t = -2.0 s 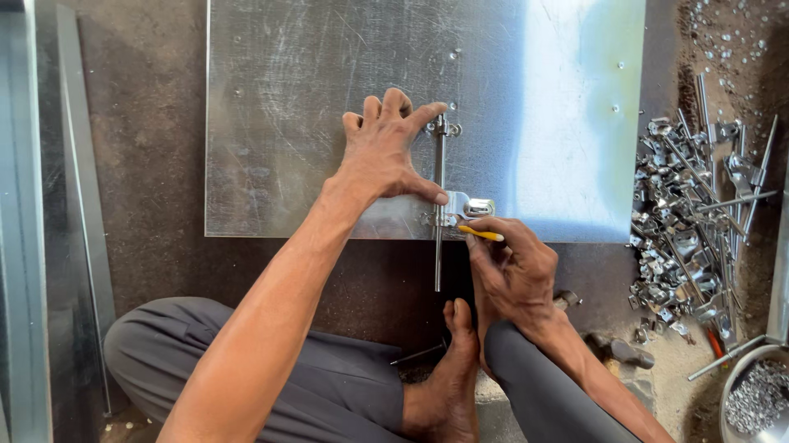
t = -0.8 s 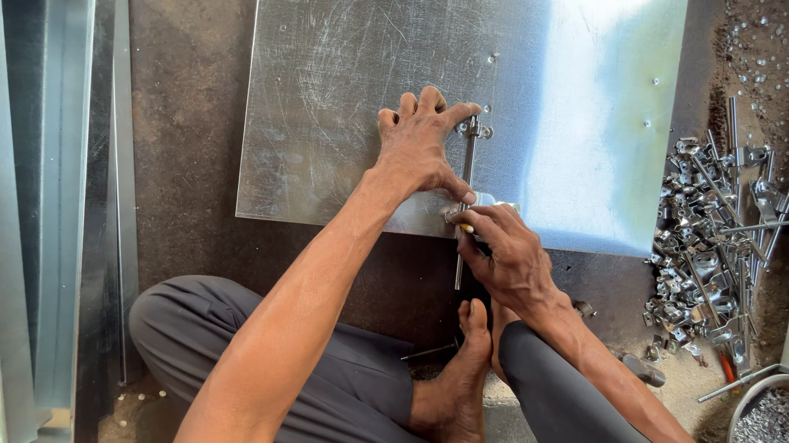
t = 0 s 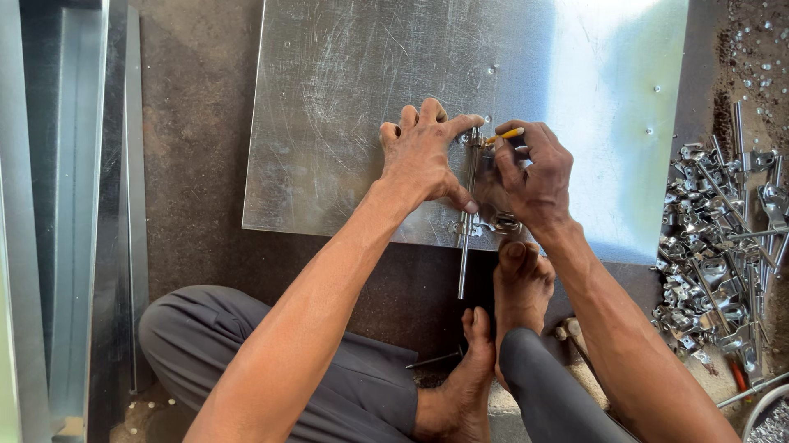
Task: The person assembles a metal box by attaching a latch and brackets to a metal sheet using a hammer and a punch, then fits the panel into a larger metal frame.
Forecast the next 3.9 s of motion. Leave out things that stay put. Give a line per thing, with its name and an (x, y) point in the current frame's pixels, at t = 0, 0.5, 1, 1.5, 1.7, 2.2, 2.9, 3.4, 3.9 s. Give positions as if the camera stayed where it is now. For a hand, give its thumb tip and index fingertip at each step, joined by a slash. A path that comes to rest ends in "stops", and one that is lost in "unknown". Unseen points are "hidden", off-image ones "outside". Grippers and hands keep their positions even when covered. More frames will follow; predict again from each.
yellow pencil: (507, 134) (506, 134) (508, 142) (480, 146) (478, 146) (489, 149) (553, 232) (569, 237) (531, 233)
small steel guide bracket: (467, 228) (466, 225) (467, 227) (468, 227) (468, 227) (468, 227) (471, 227) (421, 321) (421, 321)
left hand: (473, 220)/(482, 126) (474, 224)/(484, 127) (470, 215)/(483, 135) (474, 221)/(480, 134) (475, 220)/(479, 133) (474, 221)/(481, 135) (487, 219)/(483, 137) (501, 232)/(498, 203) (513, 237)/(510, 210)
right hand: (500, 141)/(500, 131) (500, 141)/(501, 131) (499, 145)/(498, 136) (478, 154)/(481, 136) (475, 153)/(479, 135) (478, 161)/(481, 144) (553, 223)/(538, 237) (568, 240)/(570, 227) (528, 240)/(532, 222)

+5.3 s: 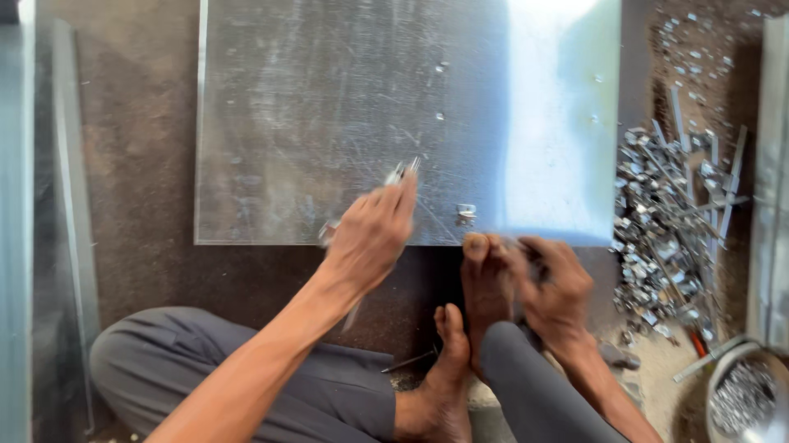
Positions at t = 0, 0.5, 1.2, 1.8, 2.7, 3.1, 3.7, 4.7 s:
shiny sheet metal panel: (407, 108) (407, 108) (415, 114) (433, 127) (431, 116) stops
latch rod with hasp: (376, 240) (395, 274) (327, 262) stops
steel punch: (411, 361) (411, 361) (411, 361) (411, 361) (371, 336) (433, 217) (439, 218) (451, 211)
wooden-handled ball-peen hammer: (514, 326) (514, 326) (514, 326) (514, 326) (576, 398) (609, 384) (570, 352) (624, 350)
small steel guide bracket: (401, 175) (369, 245) (311, 375) (311, 375) (311, 375) hidden hidden hidden
left hand: (397, 209)/(407, 170) (381, 286)/(390, 264) (305, 223)/(320, 233) (319, 239)/(335, 250) (383, 348)/(377, 341) (441, 225)/(439, 218) (439, 222)/(443, 216) (450, 223)/(455, 210)
right hand: (511, 253)/(524, 239) (527, 257)/(537, 245) (594, 232)/(588, 246) (627, 230)/(623, 239) (454, 241)/(451, 251) (446, 263)/(448, 242) (569, 353)/(560, 326) (582, 371)/(579, 349)

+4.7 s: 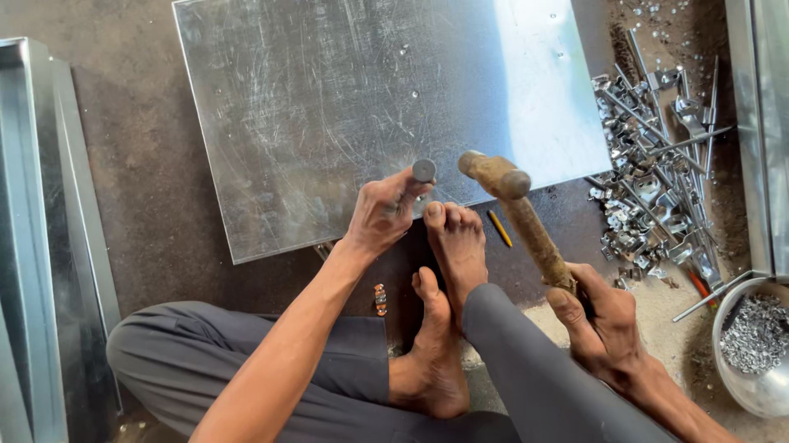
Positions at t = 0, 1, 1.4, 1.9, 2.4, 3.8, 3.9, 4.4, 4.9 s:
shiny sheet metal panel: (394, 98) (394, 98) (394, 98) (394, 98) (394, 98) (394, 98) (394, 98) (382, 119) (377, 114)
steel punch: (420, 176) (435, 177) (427, 189) (462, 130) (472, 140) (468, 151) (420, 128) (171, 200) (338, 97)
wooden-handled ball-peen hammer: (533, 234) (519, 224) (524, 233) (534, 198) (548, 176) (554, 194) (597, 152) (602, 139) (434, 163)
left hand: (422, 187)/(424, 175) (428, 183)/(433, 174) (419, 193)/(420, 185) (455, 146)/(464, 132) (458, 154)/(460, 145) (461, 159)/(468, 151) (429, 136)/(434, 132) (197, 200)/(202, 206) (356, 106)/(358, 96)
right hand: (556, 298)/(555, 282) (543, 280)/(546, 278) (543, 289)/(543, 273) (543, 258)/(550, 277) (568, 247)/(577, 264) (561, 252)/(558, 265) (585, 219)/(575, 240) (575, 212)/(608, 205) (468, 216)/(475, 201)

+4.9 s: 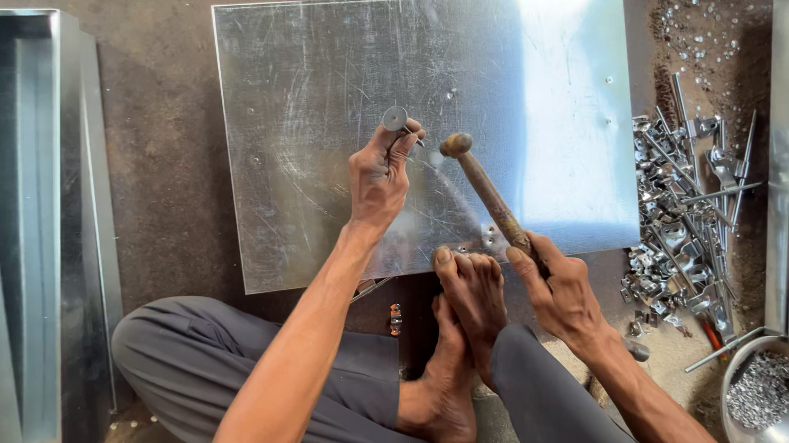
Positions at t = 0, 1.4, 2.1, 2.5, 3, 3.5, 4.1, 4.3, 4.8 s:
latch rod with hasp: (370, 288) (370, 288) (370, 288) (370, 288) (377, 321) (391, 336) stops
steel punch: (402, 126) (482, 122) (442, 114) (379, 372) (412, 371) (447, 370) stops
wooden-handled ball-peen hammer: (496, 207) (632, 168) (566, 245) (578, 376) stops
small steel guide bracket: (334, 317) (334, 317) (334, 317) (334, 317) (337, 324) (339, 331) (282, 315) (414, 313) (461, 295)
left hand: (415, 134)/(418, 123) (468, 143)/(472, 132) (445, 130)/(449, 127) (416, 331)/(405, 317) (377, 303)/(347, 265) (350, 341)/(344, 306) (289, 323)/(283, 314) (421, 325)/(415, 316) (466, 310)/(464, 293)
right hand: (514, 257)/(519, 239) (624, 252)/(612, 239) (579, 306)/(577, 291) (448, 293)/(444, 260) (565, 284)/(561, 262) (596, 262)/(602, 250) (548, 245)/(546, 233) (549, 252)/(552, 239) (541, 247)/(540, 236)

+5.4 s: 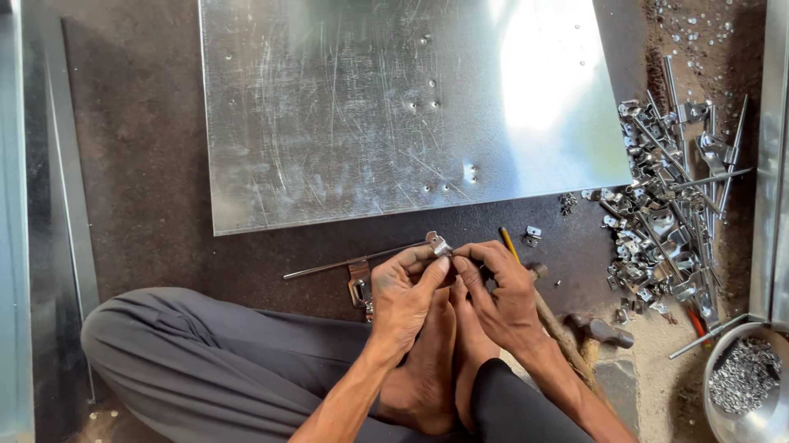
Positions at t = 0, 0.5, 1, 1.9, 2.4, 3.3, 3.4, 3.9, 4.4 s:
shiny sheet metal panel: (412, 91) (412, 91) (412, 91) (412, 91) (412, 91) outside (430, 36) (387, 113) (372, 57)
small steel guide bracket: (439, 245) (452, 257) (456, 258) (447, 188) (442, 185) hidden hidden hidden hidden
left hand: (445, 261)/(449, 249) (447, 272)/(447, 258) (446, 270)/(452, 256) (437, 183)/(433, 177) (428, 198)/(430, 191) (429, 231)/(443, 220) (380, 237)/(381, 225) (416, 198)/(417, 220) (378, 134)/(383, 138)
right hand: (458, 262)/(461, 252) (477, 259)/(472, 246) (468, 254)/(461, 245) (463, 191)/(460, 181) (457, 190)/(445, 167) (578, 115)/(582, 108) (503, 136)/(519, 147) (489, 207)/(437, 199) (408, 210)/(433, 137)

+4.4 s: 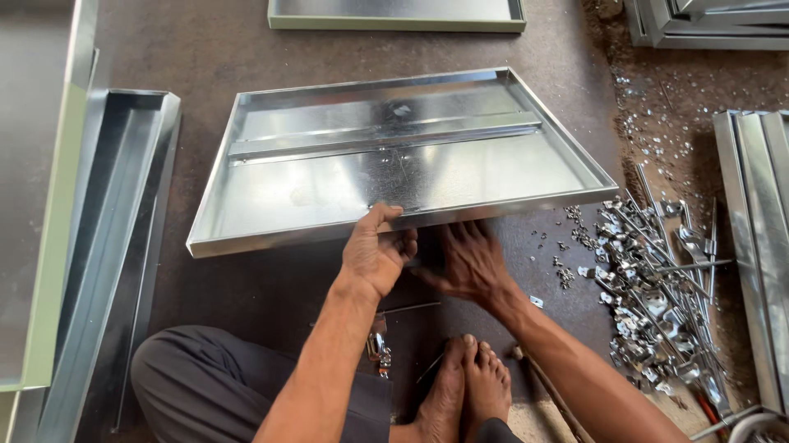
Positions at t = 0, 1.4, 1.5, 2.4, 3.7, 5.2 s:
shiny sheet metal panel: (394, 154) (400, 166) (404, 159) (407, 169) (415, 162) (457, 146)
wooden-handled ball-peen hammer: (551, 396) (551, 396) (530, 372) (436, 260) (503, 242) (518, 211)
left hand: (395, 206)/(399, 210) (411, 272)/(411, 268) (414, 268)/(415, 265) (423, 271)/(412, 249) (419, 271)/(424, 264) (432, 252)/(428, 244)
right hand: (416, 270)/(439, 213) (531, 361)/(544, 348) (543, 416)/(576, 395) (507, 333)/(511, 348) (528, 323)/(523, 339) (538, 315)/(534, 333)

